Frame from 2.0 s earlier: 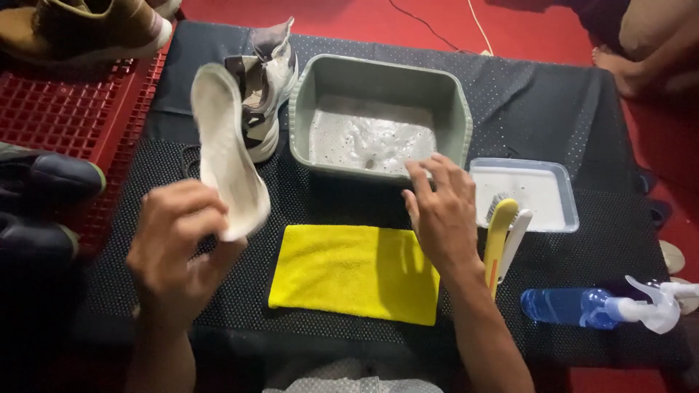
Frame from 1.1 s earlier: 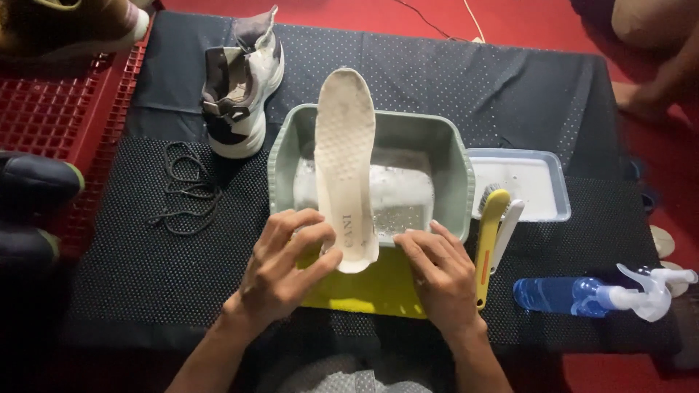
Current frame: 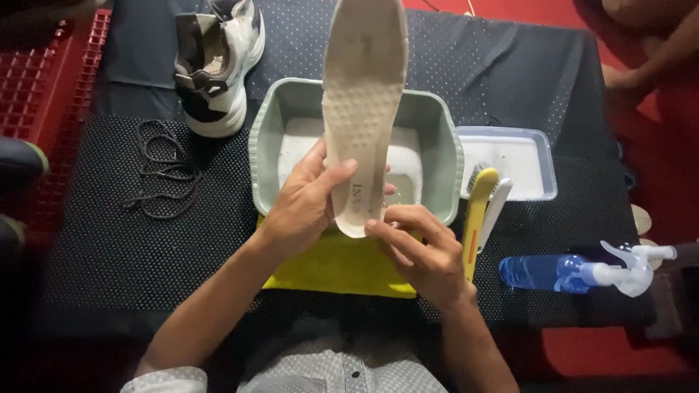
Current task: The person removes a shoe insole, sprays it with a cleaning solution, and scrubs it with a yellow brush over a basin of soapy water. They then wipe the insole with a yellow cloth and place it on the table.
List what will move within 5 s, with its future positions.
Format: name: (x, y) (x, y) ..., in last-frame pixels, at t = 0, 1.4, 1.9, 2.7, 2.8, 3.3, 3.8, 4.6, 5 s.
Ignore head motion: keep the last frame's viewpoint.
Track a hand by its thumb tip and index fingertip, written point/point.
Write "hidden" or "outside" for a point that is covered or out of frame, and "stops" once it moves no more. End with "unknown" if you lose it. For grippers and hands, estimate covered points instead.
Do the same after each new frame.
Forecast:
beige shoe insole: (362, 115) (368, 103) (359, 106) (351, 137) (349, 141) (351, 158) (349, 159) (351, 169) (344, 185)
green plastic basin: (356, 155) (356, 155) (356, 155) (356, 155) (356, 155) (356, 155) (370, 155) (370, 164) (372, 164)
left hand: (354, 161)/(368, 135) (367, 153)/(369, 138) (368, 152)/(366, 144) (323, 137)/(279, 115) (326, 133)/(269, 87) (301, 137)/(297, 106) (294, 144)/(304, 128) (274, 156)/(293, 143) (277, 156)/(296, 142)
right hand: (376, 232)/(370, 223) (388, 178)/(380, 185) (387, 176)/(382, 185) (429, 175)/(416, 159) (430, 173)/(414, 156) (409, 177)/(403, 166) (390, 196)/(401, 179) (410, 193)/(401, 157) (403, 214)/(387, 189)

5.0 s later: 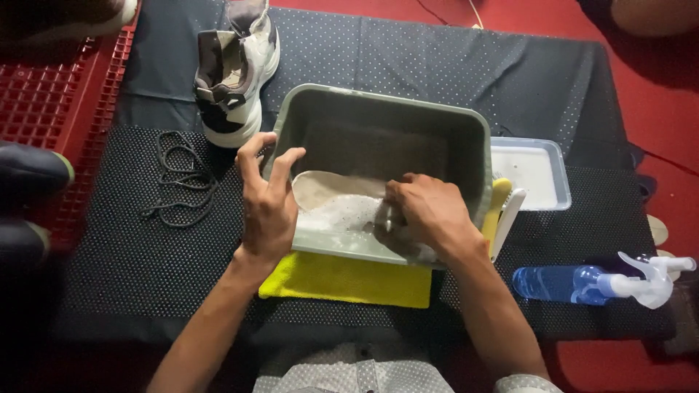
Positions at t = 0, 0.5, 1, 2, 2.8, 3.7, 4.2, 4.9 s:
beige shoe insole: (349, 194) (357, 191) (368, 182) (358, 146) (362, 147) (349, 129) (363, 132) (353, 126)
blue trigger spray bottle: (587, 285) (587, 285) (587, 285) (587, 285) (587, 285) (535, 308) (414, 255) (419, 256)
left hand: (284, 166)/(303, 153) (293, 161)/(310, 142) (328, 162)/(319, 136) (356, 154)/(353, 139) (358, 168)/(363, 155) (332, 132)/(349, 127) (340, 135)/(362, 132) (334, 129)/(347, 130)
right hand: (408, 223)/(392, 199) (395, 216)/(401, 206) (416, 183)/(413, 180) (430, 201)/(431, 191) (571, 290)/(678, 273) (541, 311)/(549, 258) (383, 257)/(390, 222) (388, 263)/(402, 208)

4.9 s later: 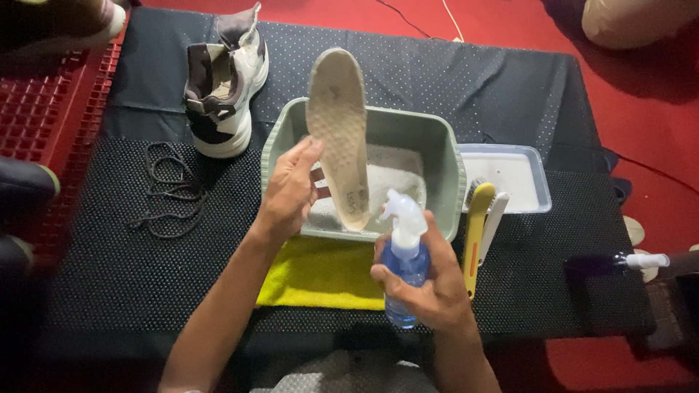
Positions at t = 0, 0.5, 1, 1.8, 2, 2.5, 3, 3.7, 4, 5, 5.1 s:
beige shoe insole: (340, 138) (311, 131) (309, 133) (318, 133) (326, 129) (364, 131) (355, 114) (351, 150) (356, 149) (321, 86) (316, 88)
blue trigger spray bottle: (405, 262) (546, 284) (579, 269) (585, 275) stops
yellow scrub brush: (475, 240) (475, 240) (475, 240) (477, 230) (506, 222) (395, 141) (364, 185) (399, 138) (405, 130) (361, 206) (367, 221)
left hand: (321, 141)/(334, 141) (326, 157)/(306, 118) (314, 151)/(307, 122) (284, 127)/(345, 135) (294, 127)/(349, 129) (339, 138)/(379, 140) (322, 111)/(370, 135) (338, 121)/(373, 150) (338, 119)/(373, 155) (286, 98)/(341, 100) (282, 100)/(339, 99)
right hand: (375, 269)/(388, 216) (513, 271)/(575, 243) (542, 251)/(628, 243) (463, 257)/(486, 227) (474, 244)/(513, 214) (389, 173)/(396, 131) (368, 214)/(357, 183) (401, 162)/(390, 138) (406, 156)/(400, 123) (365, 238)/(351, 200) (370, 253)/(357, 215)

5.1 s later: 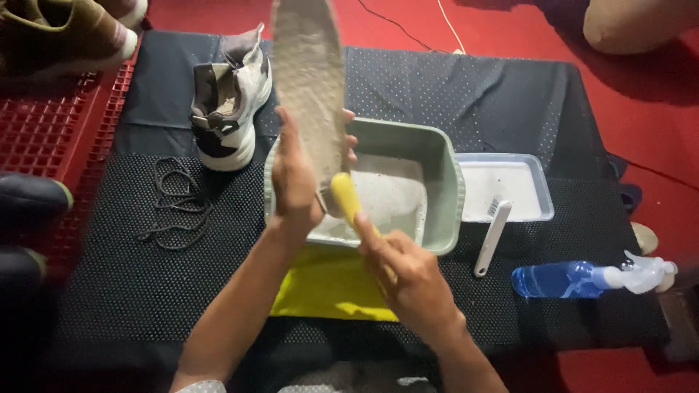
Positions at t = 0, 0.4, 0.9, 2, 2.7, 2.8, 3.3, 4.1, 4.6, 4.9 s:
beige shoe insole: (313, 100) (318, 108) (348, 120) (343, 144) (365, 161) (346, 123) (349, 122) (348, 112) (363, 107) (361, 110)
yellow scrub brush: (364, 227) (365, 228) (368, 194) (345, 213) (393, 147) (345, 210) (353, 218) (353, 216) (364, 214) (356, 211)
left hand: (281, 112)/(337, 110) (282, 114)/(338, 113) (306, 139)/(369, 154) (309, 139)/(364, 172) (344, 152)/(375, 172) (313, 133)/(359, 144) (312, 133)/(354, 142) (321, 122)/(362, 132) (329, 119)/(363, 127) (325, 117)/(360, 120)
right hand: (370, 259)/(356, 222) (370, 261)/(357, 225) (370, 231)/(357, 203) (350, 253)/(336, 211) (387, 182)/(391, 139) (356, 239)/(351, 200) (354, 252)/(350, 210) (359, 241)/(362, 200) (371, 247)/(368, 208) (356, 248)/(352, 205)

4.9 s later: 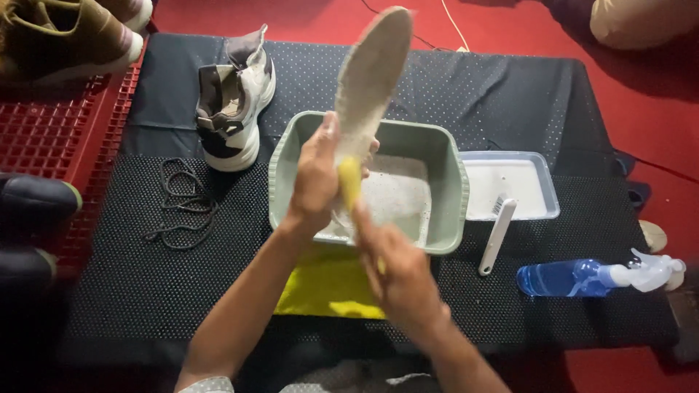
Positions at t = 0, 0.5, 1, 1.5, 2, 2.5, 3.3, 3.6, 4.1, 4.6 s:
beige shoe insole: (365, 111) (370, 129) (391, 138) (394, 152) (385, 155) (379, 140) (384, 135) (394, 148) stops
yellow scrub brush: (359, 212) (364, 225) (383, 193) (399, 173) (404, 163) (378, 191) (386, 165) (412, 155) (411, 152) (428, 145)
left hand: (329, 119)/(364, 121) (340, 126)/(373, 149) (352, 142)/(389, 154) (355, 147)/(391, 164) (366, 149)/(391, 175) (360, 143)/(390, 154) (353, 152)/(374, 149) (362, 155)/(400, 175) (360, 149)/(394, 180) (364, 138)/(401, 167)
right hand: (360, 249)/(356, 206) (362, 262)/(361, 224) (380, 229)/(384, 186) (388, 202)/(395, 164) (393, 190)/(401, 154) (371, 227)/(371, 188) (376, 202)/(373, 172) (405, 181)/(413, 141) (399, 181)/(410, 139) (417, 170)/(426, 131)

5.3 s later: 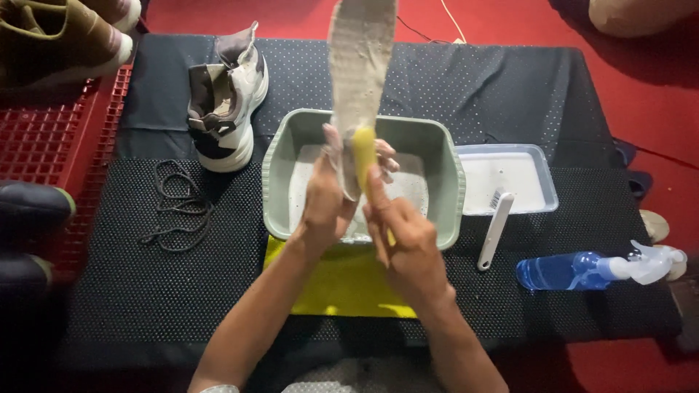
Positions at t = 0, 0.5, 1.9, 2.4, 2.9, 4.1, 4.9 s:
beige shoe insole: (358, 93) (339, 87) (375, 114) (369, 99) (343, 90) (375, 97) (372, 97)
yellow scrub brush: (372, 183) (360, 196) (396, 161) (391, 162) (352, 201) (383, 162) (389, 169)
left hand: (326, 130)/(379, 138) (300, 116)/(358, 118) (344, 152)/(383, 153) (332, 135)/(371, 141) (314, 118)/(354, 112) (360, 147)/(367, 144) (346, 127)/(383, 137)
right hand: (370, 219)/(372, 177) (364, 234)/(361, 192) (391, 193)/(399, 153) (390, 197)/(387, 157) (356, 241)/(351, 200) (379, 196)/(375, 153) (387, 198)/(384, 166)

